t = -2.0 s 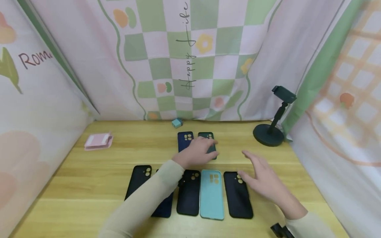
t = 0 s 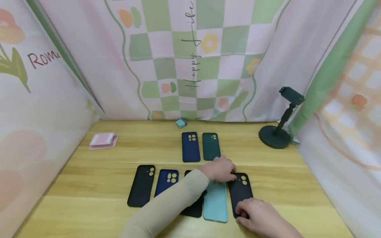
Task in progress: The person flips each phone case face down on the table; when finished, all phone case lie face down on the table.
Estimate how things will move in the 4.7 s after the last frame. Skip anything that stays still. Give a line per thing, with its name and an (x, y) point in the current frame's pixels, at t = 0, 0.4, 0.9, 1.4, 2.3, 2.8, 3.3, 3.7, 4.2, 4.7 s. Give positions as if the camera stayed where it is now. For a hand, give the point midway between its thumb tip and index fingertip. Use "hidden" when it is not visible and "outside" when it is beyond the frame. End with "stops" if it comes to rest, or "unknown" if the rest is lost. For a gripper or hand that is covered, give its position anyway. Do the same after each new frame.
black phone case with pill-shaped camera cutout: (240, 194) (242, 191) (242, 188) (239, 178) (246, 181) (242, 181) (240, 187) (239, 191) (240, 196) (236, 196)
left hand: (244, 177) (241, 168) (241, 166) (239, 161) (247, 158) (245, 158) (248, 165) (247, 169) (250, 172) (245, 169)
right hand: (244, 218) (245, 215) (250, 206) (255, 200) (264, 191) (259, 197) (258, 204) (257, 207) (259, 212) (253, 206)

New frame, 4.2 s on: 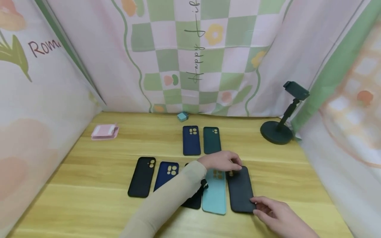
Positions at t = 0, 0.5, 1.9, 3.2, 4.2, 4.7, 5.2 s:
light turquoise phone case: (215, 190) (215, 190) (213, 186) (213, 177) (212, 183) (214, 186) (213, 181)
left hand: (251, 167) (246, 164) (220, 165) (222, 157) (227, 160) (227, 162) (209, 152)
right hand: (259, 206) (253, 200) (212, 208) (213, 195) (229, 201) (230, 201) (206, 194)

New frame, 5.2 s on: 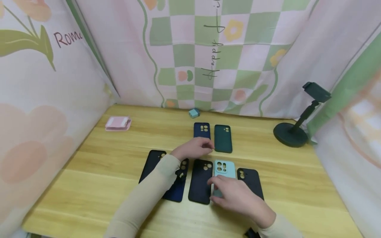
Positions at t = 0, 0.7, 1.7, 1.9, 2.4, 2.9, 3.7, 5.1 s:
black phone case with diagonal camera holes: (201, 182) (201, 178) (200, 173) (200, 172) (198, 170) (198, 174) (202, 178) (200, 174)
navy blue phone case: (177, 186) (177, 186) (177, 186) (177, 186) (177, 186) (177, 186) (177, 186) (170, 175)
left hand: (221, 150) (211, 157) (209, 149) (208, 148) (208, 151) (213, 153) (214, 154) (187, 153)
right hand: (217, 192) (199, 200) (195, 191) (195, 191) (198, 188) (206, 193) (213, 195) (177, 195)

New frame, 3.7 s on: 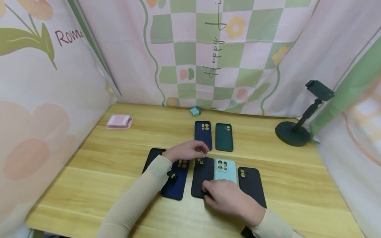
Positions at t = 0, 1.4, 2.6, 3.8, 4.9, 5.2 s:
navy blue phone case: (176, 180) (173, 175) (175, 168) (174, 174) (180, 167) (180, 167)
left hand: (215, 154) (188, 152) (192, 146) (191, 149) (164, 145) (161, 143)
right hand: (213, 194) (177, 194) (180, 188) (184, 186) (153, 181) (150, 180)

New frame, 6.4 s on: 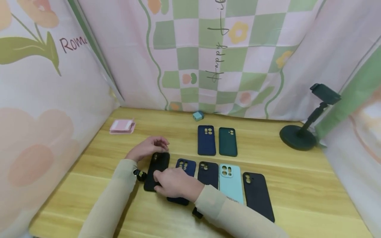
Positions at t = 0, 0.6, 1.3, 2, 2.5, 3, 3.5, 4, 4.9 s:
black phone case with stacked camera holes: (157, 170) (165, 176) stops
navy blue phone case: (207, 140) (207, 140) (207, 140) (206, 138) (199, 131) (209, 135) (208, 138) (201, 132) (193, 140)
left hand: (175, 146) (198, 134) (210, 126) (208, 124) (203, 119) (207, 122) (210, 125) (206, 120) (206, 120)
right hand: (165, 185) (192, 163) (204, 152) (200, 150) (200, 143) (200, 144) (202, 150) (200, 140) (208, 144)

